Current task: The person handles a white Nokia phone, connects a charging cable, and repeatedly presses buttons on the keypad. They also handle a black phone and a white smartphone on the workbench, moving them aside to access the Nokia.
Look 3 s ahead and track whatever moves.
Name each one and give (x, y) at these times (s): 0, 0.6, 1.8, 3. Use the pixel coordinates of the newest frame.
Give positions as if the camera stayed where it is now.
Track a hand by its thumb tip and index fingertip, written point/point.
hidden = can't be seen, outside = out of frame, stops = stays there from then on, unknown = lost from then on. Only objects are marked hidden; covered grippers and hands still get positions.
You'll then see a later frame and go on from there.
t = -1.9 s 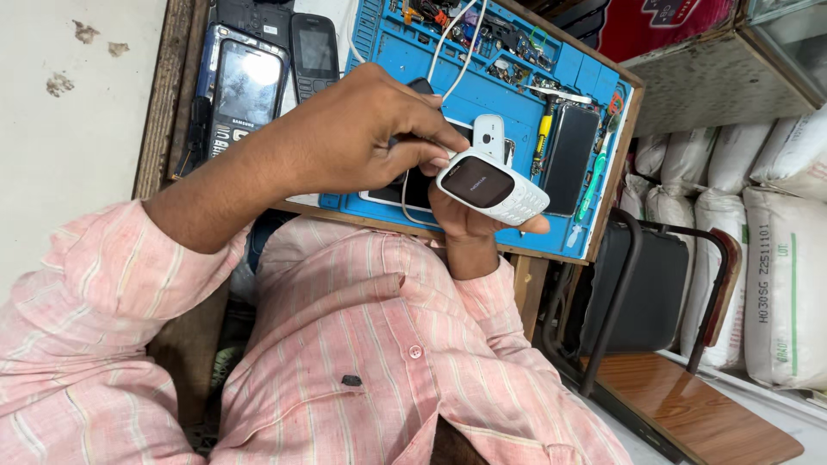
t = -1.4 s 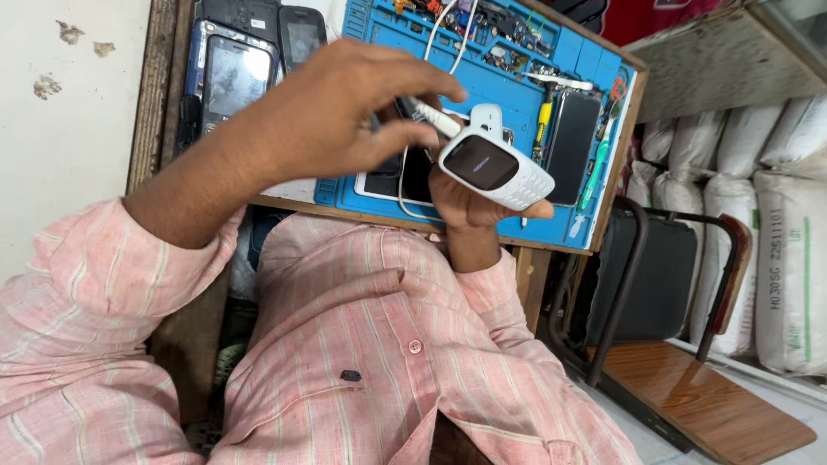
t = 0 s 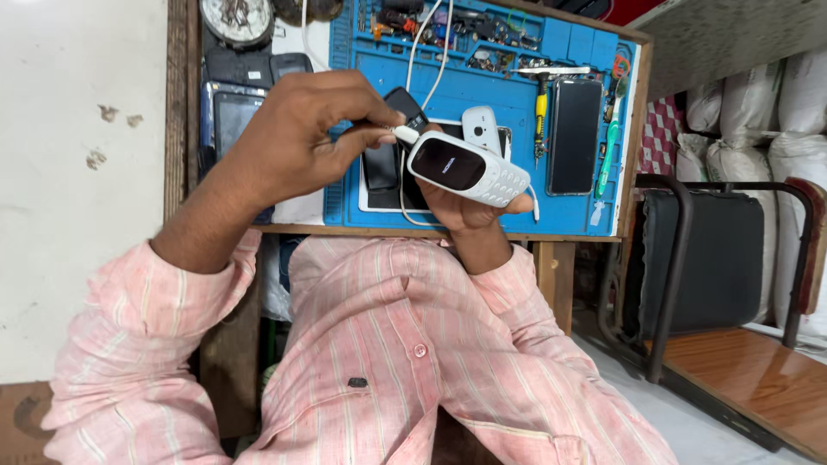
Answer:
white charging cable: (413, 58) (420, 54) (423, 53) (441, 52)
left hand: (385, 137)/(391, 120) (387, 141)/(394, 123) (409, 179)/(427, 131) (412, 174)/(424, 124)
right hand: (528, 209)/(470, 127) (525, 208)/(462, 142) (512, 201)/(451, 133) (508, 203)/(445, 136)

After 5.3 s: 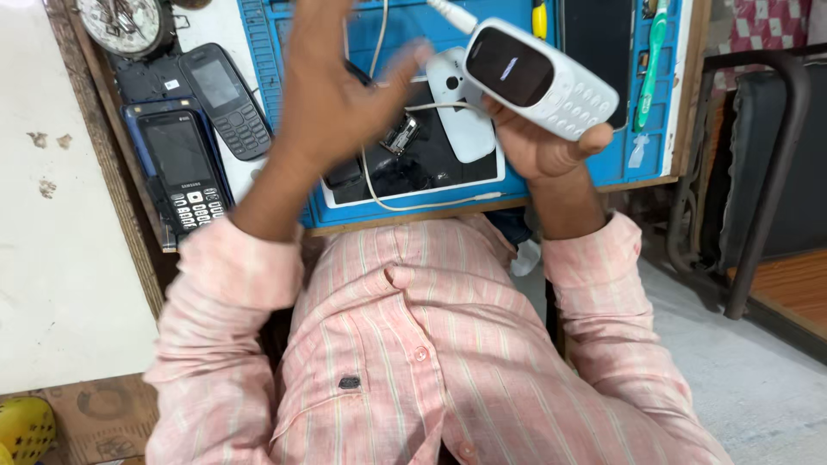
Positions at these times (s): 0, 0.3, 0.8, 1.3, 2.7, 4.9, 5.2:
white Nokia phone: (539, 80) (531, 81) (505, 100) (487, 102) (333, 67) (321, 83) (327, 76)
black phone with open back: (392, 127) (392, 127) (392, 127) (392, 127) (471, 48) hidden hidden
white phone back cover: (460, 108) (460, 108) (460, 108) (460, 108) (460, 108) (460, 108) (489, 112)
right hand: (605, 141)/(536, 60) (602, 146)/(515, 75) (569, 173)/(485, 84) (515, 206)/(476, 107) (465, 96)/(486, 55) (417, 55)/(419, 29) (534, 93)/(523, 57)

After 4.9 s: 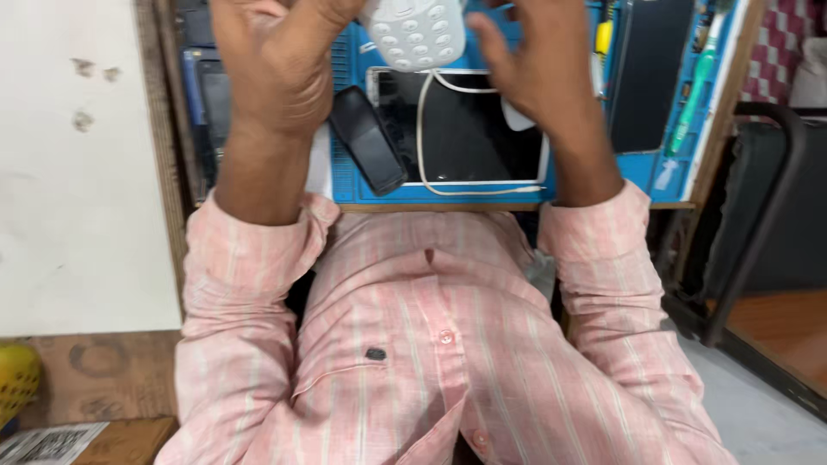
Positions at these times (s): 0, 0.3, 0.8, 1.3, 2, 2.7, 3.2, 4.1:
white Nokia phone: (413, 22) (415, 19) (418, 19) (438, 15) (428, 3) (465, 15) (480, 25) (468, 49)
black phone back cover: (368, 141) (368, 141) (368, 141) (344, 136) (355, 135) (347, 97) (340, 66) (340, 66)
white phone back cover: (517, 114) (558, 86) (576, 92) stops
white cable with two loose ends: (421, 129) (421, 129) (421, 129) (421, 129) (421, 129) (421, 129) (423, 138) (523, 40)
left hand: outside outside outside outside outside (466, 13)/(443, 7) (480, 25)/(465, 7) (468, 48)/(458, 34)
right hand: (480, 24)/outside (589, 80)/(588, 41) (449, 152)/(443, 101) (348, 155)/(347, 81) (358, 117)/(366, 79) (533, 99)/(578, 52) (398, 174)/(419, 118) (537, 51)/(541, 46)

